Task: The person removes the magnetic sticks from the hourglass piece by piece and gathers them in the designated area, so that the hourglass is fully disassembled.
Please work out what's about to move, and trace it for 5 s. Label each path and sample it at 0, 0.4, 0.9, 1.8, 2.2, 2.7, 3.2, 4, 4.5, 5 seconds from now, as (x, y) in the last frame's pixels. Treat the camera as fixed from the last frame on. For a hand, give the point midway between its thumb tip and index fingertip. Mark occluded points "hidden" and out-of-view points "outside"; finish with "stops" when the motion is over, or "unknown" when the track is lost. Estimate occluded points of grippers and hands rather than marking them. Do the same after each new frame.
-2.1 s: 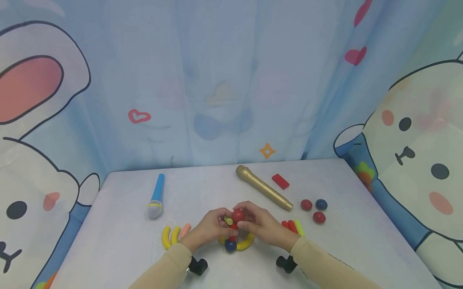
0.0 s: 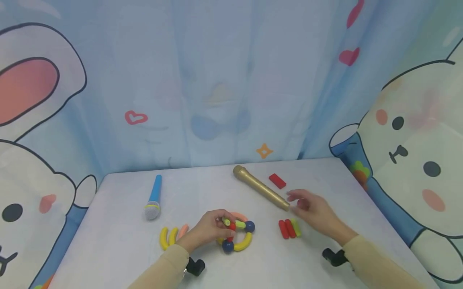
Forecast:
lime green magnetic stick: (240, 225) (240, 224) (240, 219) (270, 214) (332, 232) stops
left hand: (248, 226) (247, 226) (246, 226) (246, 225) (247, 226) (246, 226) (246, 225) (245, 225) (242, 221) (244, 218)
right hand: (300, 201) (250, 221) (253, 222) (281, 216) (341, 233) (343, 232) (341, 225) (241, 232) (243, 230) (249, 234)

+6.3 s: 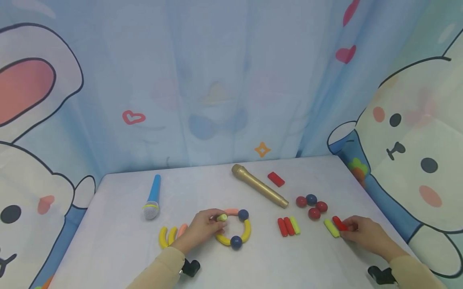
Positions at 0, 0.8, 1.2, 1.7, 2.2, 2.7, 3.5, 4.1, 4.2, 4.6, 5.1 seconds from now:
lime green magnetic stick: (222, 218) (222, 217) (222, 218) (224, 217) (249, 213) (352, 215) (343, 223) stops
left hand: (240, 217) (241, 216) (237, 214) (237, 214) (238, 215) (239, 217) (239, 217) (238, 217) (238, 217) (237, 218) (240, 229)
right hand: (350, 228) (324, 213) (245, 215) (234, 217) (259, 214) (360, 216) (356, 221) unknown

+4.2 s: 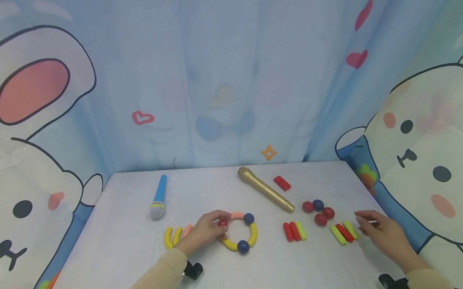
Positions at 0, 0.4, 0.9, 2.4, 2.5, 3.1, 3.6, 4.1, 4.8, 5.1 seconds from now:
blue magnetic ball: (243, 246) (243, 246) (244, 247) (278, 213) (302, 201) (334, 202) stops
left hand: (243, 219) (242, 220) (244, 233) (246, 239) stops
right hand: (356, 214) (273, 231) (255, 244) (288, 211) (309, 200) (343, 202) (344, 202) (344, 202) (348, 203) (345, 193)

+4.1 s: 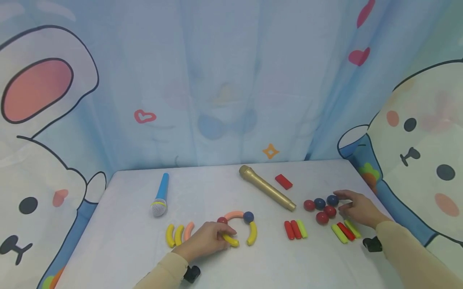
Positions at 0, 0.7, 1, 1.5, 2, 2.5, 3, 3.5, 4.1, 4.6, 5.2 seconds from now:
yellow curved magnetic stick: (230, 240) (230, 240) (229, 240) (227, 242) (224, 242) (222, 245) (193, 245) (178, 243) stops
yellow curved magnetic stick: (253, 234) (253, 234) (253, 234) (253, 234) (250, 237) (250, 237) (251, 237) (251, 237) (250, 234) (248, 234) (239, 237)
red magnetic ball: (222, 221) (222, 221) (222, 221) (222, 221) (222, 221) (222, 221) (222, 221) (222, 221) (221, 221) (220, 215) (241, 210)
blue magnetic ball: (248, 217) (248, 217) (248, 217) (248, 217) (248, 218) (248, 219) (249, 218) (248, 218) (247, 216) (247, 218) (250, 236)
pink curved magnetic stick: (234, 214) (234, 214) (234, 214) (234, 214) (234, 214) (234, 214) (234, 214) (234, 214) (235, 213) (233, 213) (251, 222)
left hand: (246, 237) (245, 237) (245, 237) (244, 236) (243, 236) (242, 238) (215, 236) (229, 221) (241, 221) (244, 229) (255, 237)
right hand: (346, 201) (350, 202) (347, 191) (263, 211) (256, 217) (256, 217) (257, 217) (259, 218) (261, 228) (260, 215) (261, 222)

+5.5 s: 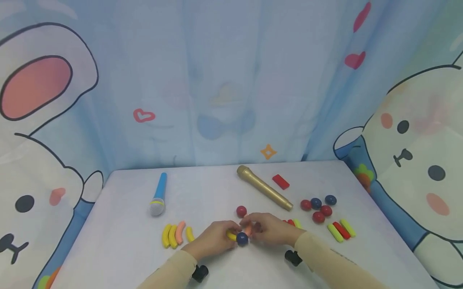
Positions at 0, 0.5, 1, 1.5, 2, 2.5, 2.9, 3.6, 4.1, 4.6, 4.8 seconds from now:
yellow curved magnetic stick: (231, 236) (216, 234) (208, 231) (201, 228) (194, 225) stops
red magnetic ball: (242, 211) (244, 211) (245, 212) (247, 212) (250, 224) (249, 231) (250, 232) (282, 210) (348, 205) (343, 208) (341, 209)
blue magnetic ball: (242, 238) (240, 238) (237, 238) (232, 235) (226, 234) (224, 235) (223, 234) (223, 234) (222, 234) (220, 231) (219, 231)
pink curved magnetic stick: (248, 229) (248, 229) (247, 231) (243, 231) (241, 238) (237, 241) (237, 241) stops
left hand: (251, 235) (237, 233) (223, 230) (236, 228) (245, 234) (246, 236) (246, 236) (246, 235) (245, 235) (243, 232) (242, 231)
right hand: (258, 227) (256, 229) (256, 230) (254, 231) (259, 223) (258, 233) (258, 234) (288, 208) (352, 202) (350, 206) (349, 206)

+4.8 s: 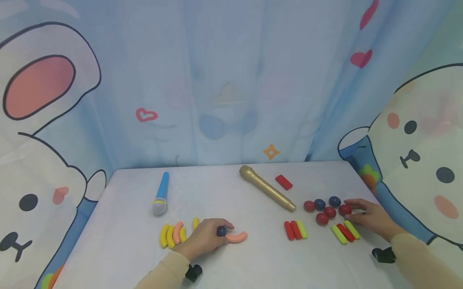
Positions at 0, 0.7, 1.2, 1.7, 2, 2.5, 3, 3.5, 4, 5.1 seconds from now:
blue magnetic ball: (221, 231) (221, 231) (222, 230) (228, 227) (230, 227) (229, 227) (236, 225) (243, 224) (245, 222) (260, 213)
pink curved magnetic stick: (237, 238) (237, 238) (238, 238) (237, 246) (238, 246) (235, 245) (235, 246) (237, 245) (237, 245) (215, 233)
left hand: (244, 232) (244, 232) (245, 231) (247, 226) (248, 225) (240, 235) (244, 238) (250, 240) (252, 240) (230, 231)
right hand: (353, 207) (357, 208) (303, 204) (259, 236) (257, 219) (243, 224) (246, 224) (252, 224) (253, 222) (270, 212)

